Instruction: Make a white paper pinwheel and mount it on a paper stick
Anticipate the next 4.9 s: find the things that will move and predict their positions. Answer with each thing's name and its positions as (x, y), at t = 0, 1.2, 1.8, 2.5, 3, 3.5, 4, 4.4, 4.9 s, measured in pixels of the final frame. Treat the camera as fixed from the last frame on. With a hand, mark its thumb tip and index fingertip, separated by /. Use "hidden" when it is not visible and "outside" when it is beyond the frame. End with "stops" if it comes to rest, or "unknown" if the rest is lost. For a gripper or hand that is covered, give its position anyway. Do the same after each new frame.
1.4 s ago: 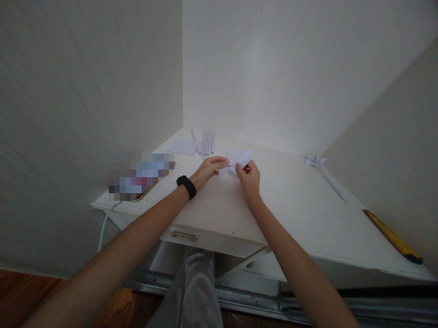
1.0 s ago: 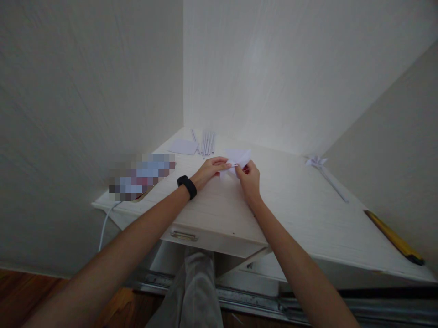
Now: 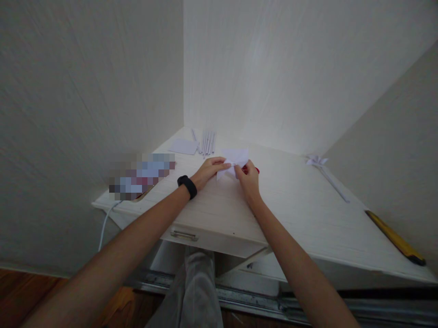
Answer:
white paper square with diagonal cuts: (233, 164) (230, 165) (228, 165) (223, 161) (226, 162) (228, 164) stops

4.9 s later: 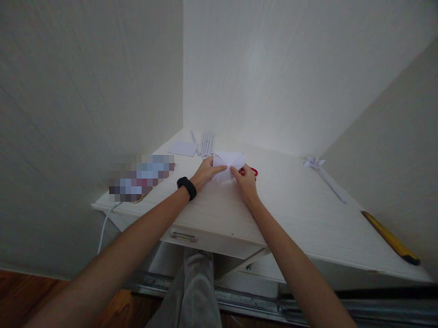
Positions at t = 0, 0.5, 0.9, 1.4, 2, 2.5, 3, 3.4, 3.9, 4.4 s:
white paper square with diagonal cuts: (229, 165) (234, 162) (238, 161) (234, 162) (233, 162) stops
left hand: (228, 167)/(227, 161) (224, 173)/(231, 166) (233, 177)/(236, 165) (235, 177)/(233, 160) (233, 173)/(231, 163) (232, 171)/(229, 163) (233, 171)/(232, 163) (234, 177)/(234, 163) (235, 175)/(234, 161) (234, 173)/(233, 165)
right hand: (232, 167)/(233, 168) (238, 165)/(239, 167) (241, 164)/(242, 167) (237, 165)/(239, 168) (235, 165)/(237, 169) stops

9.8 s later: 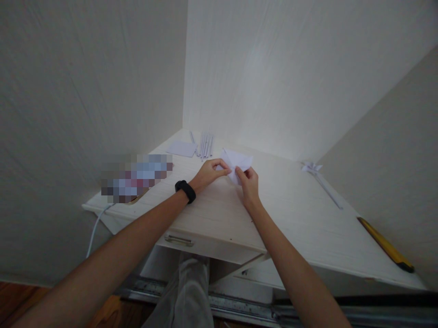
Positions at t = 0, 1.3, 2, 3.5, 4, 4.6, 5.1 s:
left hand: (232, 171)/(228, 171) (231, 171)/(227, 167) (232, 171)/(225, 167) (230, 166)/(222, 160) (224, 157)/(222, 160) (231, 165)/(231, 164) (234, 174)/(231, 166)

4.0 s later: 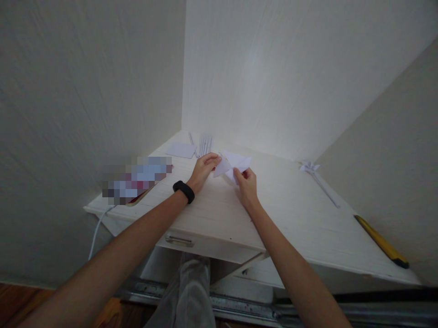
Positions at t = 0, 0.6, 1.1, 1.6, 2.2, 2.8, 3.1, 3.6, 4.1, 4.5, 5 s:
left hand: (222, 158)/(221, 161) (229, 166)/(230, 165) (233, 174)/(230, 167) (236, 177)/(232, 169) (236, 179)/(233, 170) (234, 175)/(233, 170) (232, 170)/(232, 169) (228, 163)/(223, 162) (230, 168)/(222, 164) stops

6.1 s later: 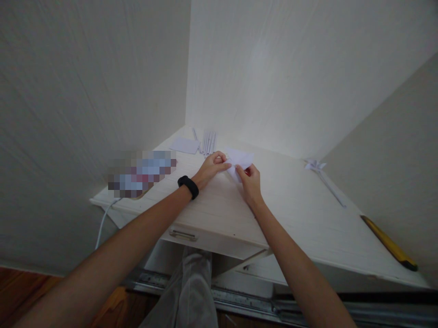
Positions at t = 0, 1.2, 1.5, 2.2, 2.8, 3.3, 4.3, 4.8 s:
left hand: (233, 166)/(224, 161) (232, 166)/(223, 159) (232, 167)/(224, 159) (227, 168)/(221, 160) stops
right hand: (237, 165)/(237, 164) (235, 166)/(236, 165) (235, 166)/(236, 165) (243, 164)/(245, 160) (246, 165)/(246, 164) (244, 165)/(243, 165) (242, 166)/(240, 166) (244, 169)/(238, 166)

